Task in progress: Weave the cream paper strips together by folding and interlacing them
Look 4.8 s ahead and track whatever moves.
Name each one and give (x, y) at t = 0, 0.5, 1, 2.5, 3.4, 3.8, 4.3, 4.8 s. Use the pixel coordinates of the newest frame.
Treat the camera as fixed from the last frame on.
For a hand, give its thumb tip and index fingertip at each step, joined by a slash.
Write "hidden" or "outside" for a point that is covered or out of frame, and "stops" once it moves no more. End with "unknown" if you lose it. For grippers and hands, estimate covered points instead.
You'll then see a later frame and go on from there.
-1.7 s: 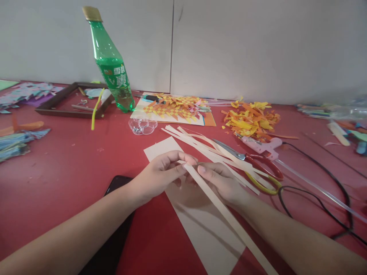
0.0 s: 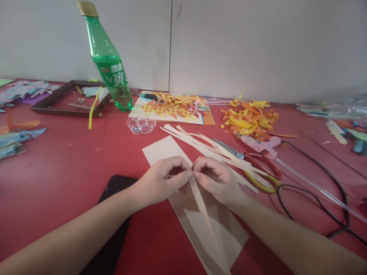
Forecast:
cream paper strip: (205, 215) (206, 215) (204, 216) (204, 207) (199, 204) (201, 205) (196, 201) (207, 200)
left hand: (194, 172)/(191, 180) (194, 170)/(191, 178) (191, 167)/(188, 175) (194, 169)/(189, 178) (193, 170)/(188, 178) (191, 166)/(186, 174) (194, 171)/(187, 180) (196, 172)/(189, 180)
right hand: (194, 172)/(197, 178) (194, 171)/(197, 176) (195, 170)/(197, 176) (196, 164)/(201, 174) (194, 166)/(198, 175) (195, 165)/(201, 174) (194, 168)/(197, 176) (195, 164)/(199, 173)

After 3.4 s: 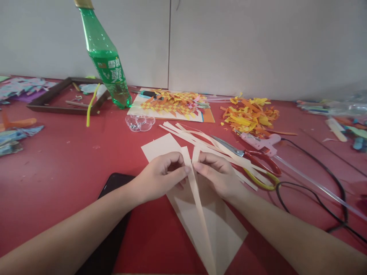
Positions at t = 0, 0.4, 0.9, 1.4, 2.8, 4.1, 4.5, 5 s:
cream paper strip: (198, 202) (201, 202) (196, 199) (207, 198) (193, 191) (193, 189) stops

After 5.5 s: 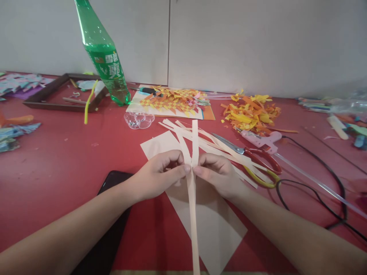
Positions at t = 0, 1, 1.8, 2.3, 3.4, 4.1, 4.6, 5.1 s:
left hand: (192, 166)/(182, 175) (194, 167)/(185, 176) (193, 168)/(184, 179) (194, 168)/(187, 178) (193, 166)/(184, 177) (194, 170)/(186, 178) (192, 167)/(186, 176) (194, 173)/(189, 180)
right hand: (192, 168)/(197, 176) (193, 166)/(198, 175) (192, 165)/(199, 175) (195, 161)/(197, 171) (193, 167)/(197, 176) stops

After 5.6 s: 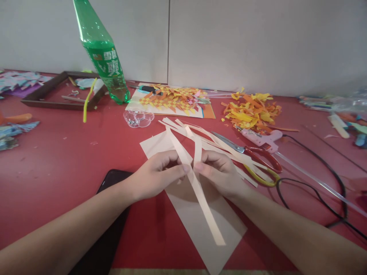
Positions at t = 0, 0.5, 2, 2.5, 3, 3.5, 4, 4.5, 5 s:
cream paper strip: (192, 173) (193, 171) (189, 163) (189, 160) (188, 161) (186, 157) (184, 156) stops
left hand: (191, 167)/(189, 175) (194, 171)/(189, 180) (194, 171)/(188, 180) (193, 168)/(189, 177) (196, 171)/(188, 181) (193, 167)/(189, 177) (196, 174)/(198, 179) (195, 167)/(194, 177) (194, 170)/(188, 176)

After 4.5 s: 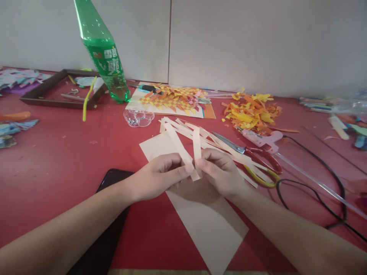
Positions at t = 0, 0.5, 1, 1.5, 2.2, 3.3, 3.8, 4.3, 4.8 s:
cream paper strip: (185, 154) (184, 155) (186, 155) (180, 142) (219, 130) (204, 136) stops
cream paper sheet: (197, 202) (197, 202) (197, 202) (197, 202) (197, 202) (211, 221) (217, 217) (219, 219) (214, 214)
left hand: (196, 167)/(194, 177) (194, 170)/(188, 176) (197, 179)/(187, 185) (198, 187)/(188, 185) (166, 156)/(155, 136) (177, 164)/(169, 157) (144, 126)/(159, 127) (176, 149)/(168, 135) (190, 196)/(179, 159)
right hand: (197, 159)/(202, 172) (194, 167)/(201, 179) (194, 172)/(203, 180) (184, 149)/(186, 142) (244, 146)/(242, 142) (198, 173)/(190, 155) (211, 157)/(210, 158) (206, 157)/(209, 159) (204, 157)/(206, 160)

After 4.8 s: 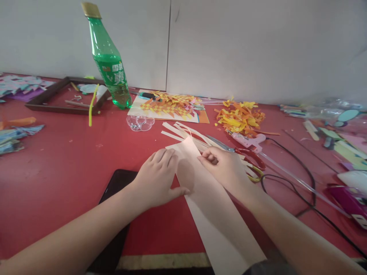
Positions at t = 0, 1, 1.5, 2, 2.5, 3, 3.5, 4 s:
cream paper sheet: (210, 202) (199, 205) (197, 203) stops
left hand: (190, 191)/(178, 159) (172, 163)/(165, 147) (171, 164)/(168, 151) (169, 163)/(169, 154) (175, 169)/(174, 158) (176, 168)/(176, 159) (177, 169)/(174, 161) (177, 170)/(177, 158)
right hand: (200, 157)/(202, 160) (194, 187)/(181, 176) (194, 188)/(182, 177) (193, 188)/(182, 178) (193, 188)/(181, 178) (194, 188)/(182, 172) (194, 192)/(179, 169) (193, 194)/(179, 170)

